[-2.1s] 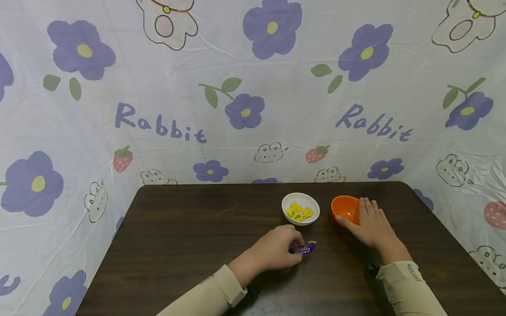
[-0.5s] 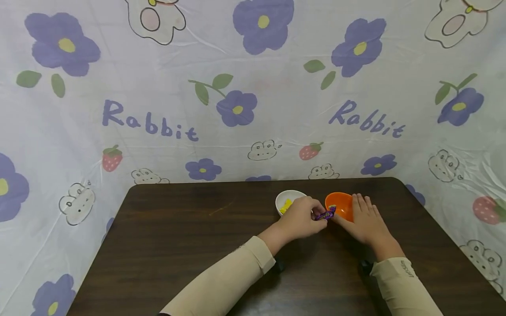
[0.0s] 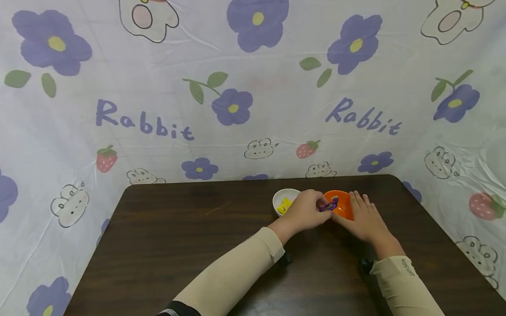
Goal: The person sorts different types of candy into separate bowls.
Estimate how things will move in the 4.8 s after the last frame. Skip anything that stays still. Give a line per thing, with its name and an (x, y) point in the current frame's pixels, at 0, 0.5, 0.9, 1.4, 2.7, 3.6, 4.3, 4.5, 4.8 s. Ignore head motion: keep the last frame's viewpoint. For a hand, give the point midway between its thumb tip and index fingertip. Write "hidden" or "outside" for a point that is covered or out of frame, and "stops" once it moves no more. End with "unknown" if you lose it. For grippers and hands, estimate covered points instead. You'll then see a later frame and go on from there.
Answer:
purple wrapped candy: (329, 206) (334, 209) (338, 212) stops
purple wrapped candy: hidden hidden hidden (270, 245) (272, 244) (274, 245) (282, 247) (285, 249) (289, 250)
left hand: (326, 204) (330, 197) (324, 202) (307, 207) (273, 235) (276, 239) (281, 241) (283, 242) (286, 243)

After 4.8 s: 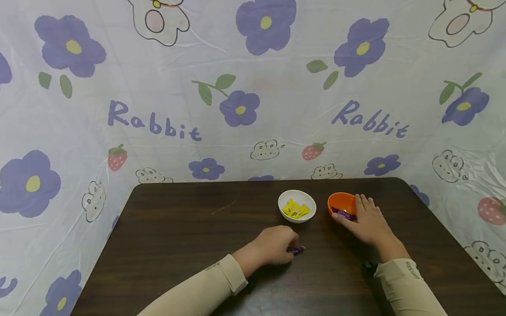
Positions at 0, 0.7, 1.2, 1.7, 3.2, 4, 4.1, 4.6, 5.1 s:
purple wrapped candy: (294, 250) (309, 248) (317, 240) (325, 231) (340, 211) stops
left hand: (291, 244) (308, 241) (317, 235) (324, 226) (332, 200) (308, 208) (303, 209) (280, 219) (268, 231)

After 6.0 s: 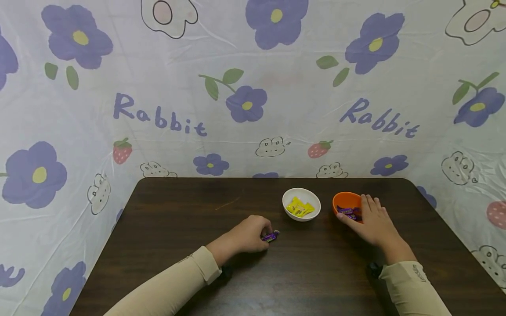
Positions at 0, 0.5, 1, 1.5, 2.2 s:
purple wrapped candy: (270, 237) (279, 237) (296, 233) (314, 225) (335, 207)
left hand: (271, 232) (281, 232) (296, 229) (312, 221) (332, 205)

